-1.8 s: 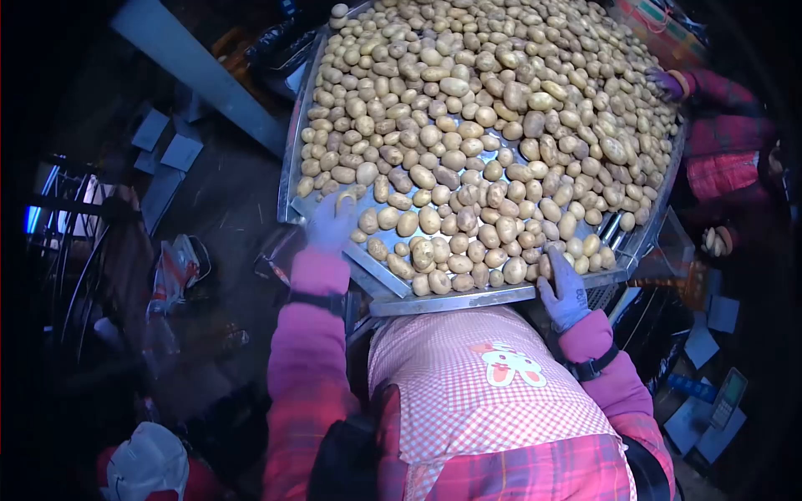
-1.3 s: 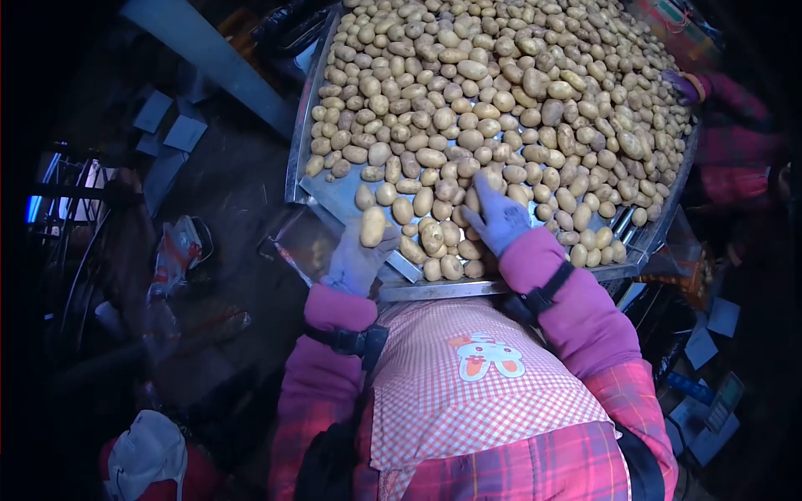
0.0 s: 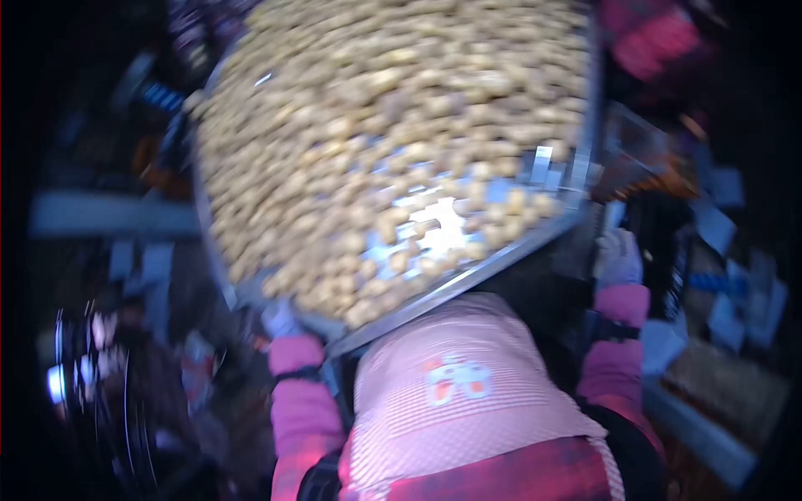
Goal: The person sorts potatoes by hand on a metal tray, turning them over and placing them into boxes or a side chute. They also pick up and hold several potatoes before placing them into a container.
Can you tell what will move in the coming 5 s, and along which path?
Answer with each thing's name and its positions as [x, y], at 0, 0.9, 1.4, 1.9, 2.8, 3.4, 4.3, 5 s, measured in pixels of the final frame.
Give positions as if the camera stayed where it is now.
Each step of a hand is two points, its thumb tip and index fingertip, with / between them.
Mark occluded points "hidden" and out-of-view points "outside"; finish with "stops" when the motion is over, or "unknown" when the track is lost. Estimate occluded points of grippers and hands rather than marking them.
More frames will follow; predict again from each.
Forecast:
flat metal gate bar: [298, 318] [287, 375] [292, 377] [284, 364] [283, 339] [279, 354] [275, 350] [288, 370]
left hand: [286, 294]/[289, 299] [281, 378]/[275, 368] [290, 380]/[281, 370] [281, 366]/[273, 355] [276, 340]/[276, 327] [272, 357]/[266, 344] [269, 352]/[263, 345] [285, 373]/[277, 368]
right hand: [623, 230]/[616, 229] [326, 334]/[313, 295] [314, 262]/[300, 231] [407, 181]/[427, 158] [471, 230]/[488, 194] [341, 317]/[335, 277] [302, 308]/[286, 285] [266, 287]/[248, 277]

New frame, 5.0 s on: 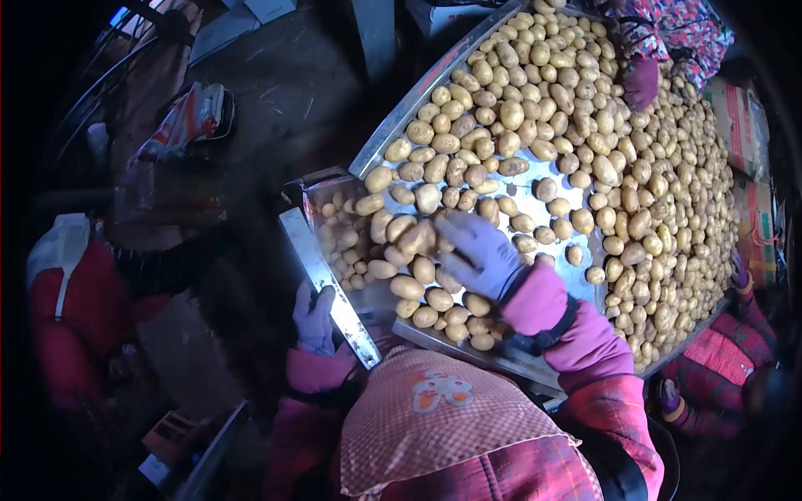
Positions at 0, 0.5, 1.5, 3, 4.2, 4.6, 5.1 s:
flat metal gate bar: [330, 288] [330, 294] [328, 293] [328, 291] [329, 310] [325, 316] [320, 326]
left hand: [329, 293]/[320, 273] [331, 297]/[321, 279] [328, 302]/[321, 281] [326, 300]/[325, 279] [326, 314]/[320, 298] [322, 319]/[317, 304] [318, 330]/[311, 315]
right hand: [453, 244]/[449, 212] [433, 184]/[426, 152] [400, 249]/[397, 229] [424, 318]/[457, 276] [526, 228]/[536, 197] [416, 261]/[410, 225] [497, 171]/[502, 134]

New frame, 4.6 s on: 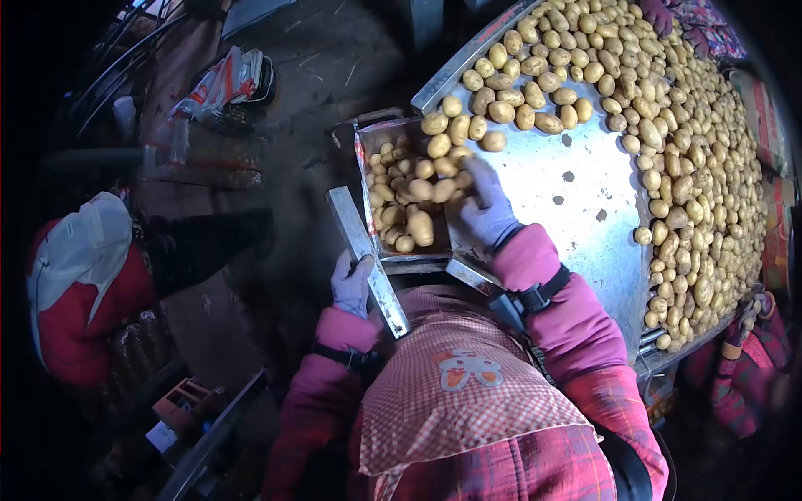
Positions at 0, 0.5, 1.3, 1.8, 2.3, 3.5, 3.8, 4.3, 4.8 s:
flat metal gate bar: [368, 262] [359, 268] [355, 252] [358, 254] [370, 220] [542, 234] [549, 230] [619, 196] [619, 196]
left hand: [368, 260]/[363, 245] [361, 274]/[354, 258] [367, 265]/[359, 251] [367, 261]/[362, 247] [377, 224]/[375, 205] [501, 179]/[492, 145] [518, 182]/[499, 168] [550, 77]/[545, 48] [570, 83]/[570, 53]
right hand: [477, 196]/[475, 157] [553, 122]/[557, 88] [498, 81]/[491, 48] [449, 154]/[429, 120] [519, 199]/[512, 170] [610, 348]/[612, 333] [618, 325]/[632, 315] [611, 320]/[621, 307] [612, 319]/[622, 307]

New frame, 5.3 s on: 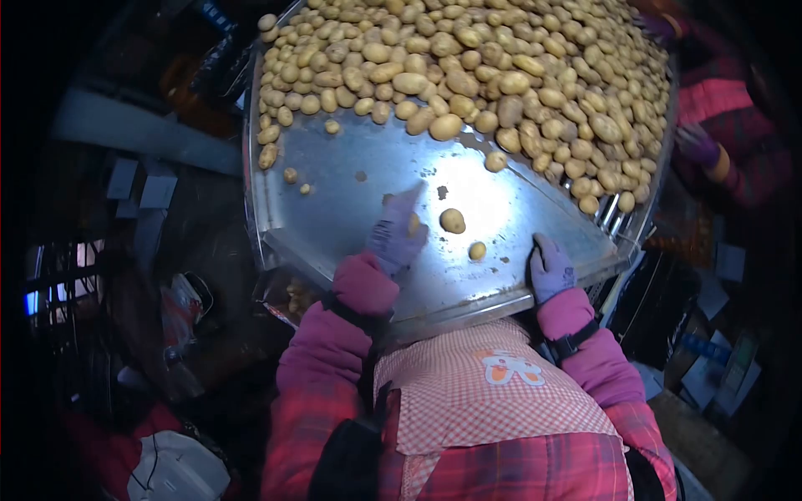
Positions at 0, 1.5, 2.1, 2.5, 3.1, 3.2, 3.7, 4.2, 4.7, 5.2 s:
round brownish potato: [452, 222] [607, 258] [660, 318] hidden hidden hidden hidden hidden hidden hidden
oval pale potato: [411, 224] [593, 276] [657, 334] hidden hidden hidden hidden hidden hidden hidden
small yellow potato: [477, 250] [624, 288] [650, 349] [616, 340] [691, 216] hidden hidden hidden hidden hidden
large oblong potato: hidden hidden hidden hidden hidden hidden [613, 114] [670, 197] [651, 262] hidden
left hand: [420, 226]/[418, 187] [586, 234]/[607, 242] [667, 316]/[666, 308] [670, 303]/[674, 291] [543, 284]/[535, 263] [546, 285]/[536, 264] [505, 285]/[490, 267] [504, 285]/[495, 270] [497, 269]/[480, 259] [501, 268]/[484, 259]
right hand: [540, 251]/[540, 235] [631, 263]/[605, 245] [666, 334]/[655, 328] [615, 340]/[620, 330] [685, 225]/[684, 220] [661, 192]/[665, 180] [614, 129]/[611, 112] [684, 202]/[662, 191] [659, 259]/[647, 252] [675, 167]/[670, 156]

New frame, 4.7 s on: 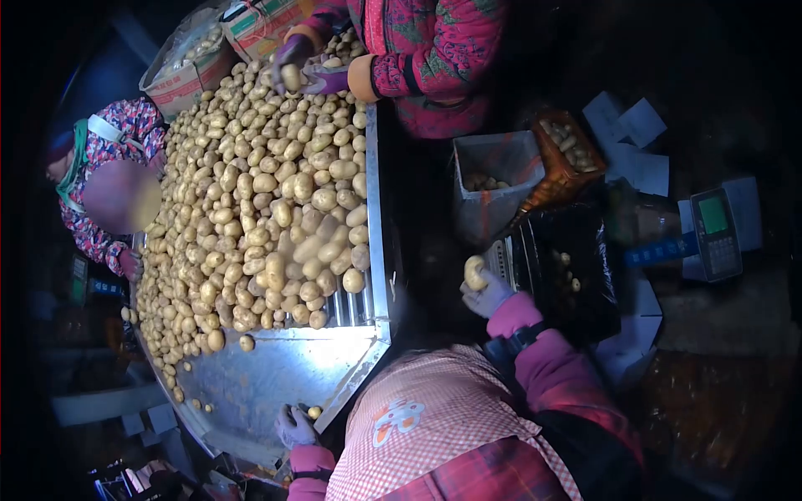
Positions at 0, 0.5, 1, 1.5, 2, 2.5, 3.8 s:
left hand: [294, 409]/[285, 407] [293, 409]/[284, 407] [274, 430]/[258, 428] [267, 434]/[246, 433] stops
right hand: [482, 262]/[467, 266] [342, 213]/[343, 198] [269, 289]/[267, 258] [208, 324]/[209, 304] [226, 288]/[215, 262] [185, 301]/[183, 272] [222, 317]/[215, 302]

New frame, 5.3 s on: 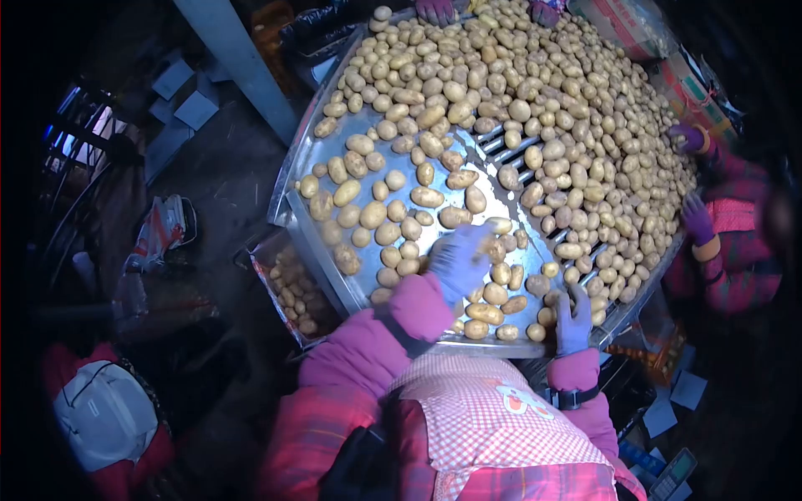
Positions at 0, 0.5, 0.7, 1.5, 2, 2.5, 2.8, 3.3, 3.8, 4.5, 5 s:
handful of blemished potatoes: hidden hidden hidden hidden [469, 210] [564, 299] [602, 320] [623, 362] hidden hidden hidden
left hand: [486, 256]/[495, 232] [452, 200]/[450, 169] [450, 156]/[443, 127] [450, 142]/[437, 130] [472, 204]/[478, 188] [568, 286]/[565, 268] [595, 301]/[593, 290] [542, 337]/[553, 313] [543, 335]/[552, 310] [545, 274]/[552, 240] [557, 266]/[563, 246]
right hand: [561, 298]/[568, 282] [570, 309]/[582, 297] [570, 304]/[582, 294] [567, 303]/[579, 295] [568, 306]/[581, 298] [562, 321]/[563, 288] [605, 334]/[596, 301] [631, 360]/[623, 349] [656, 331]/[656, 328] [615, 304]/[634, 291] [616, 307]/[634, 293]

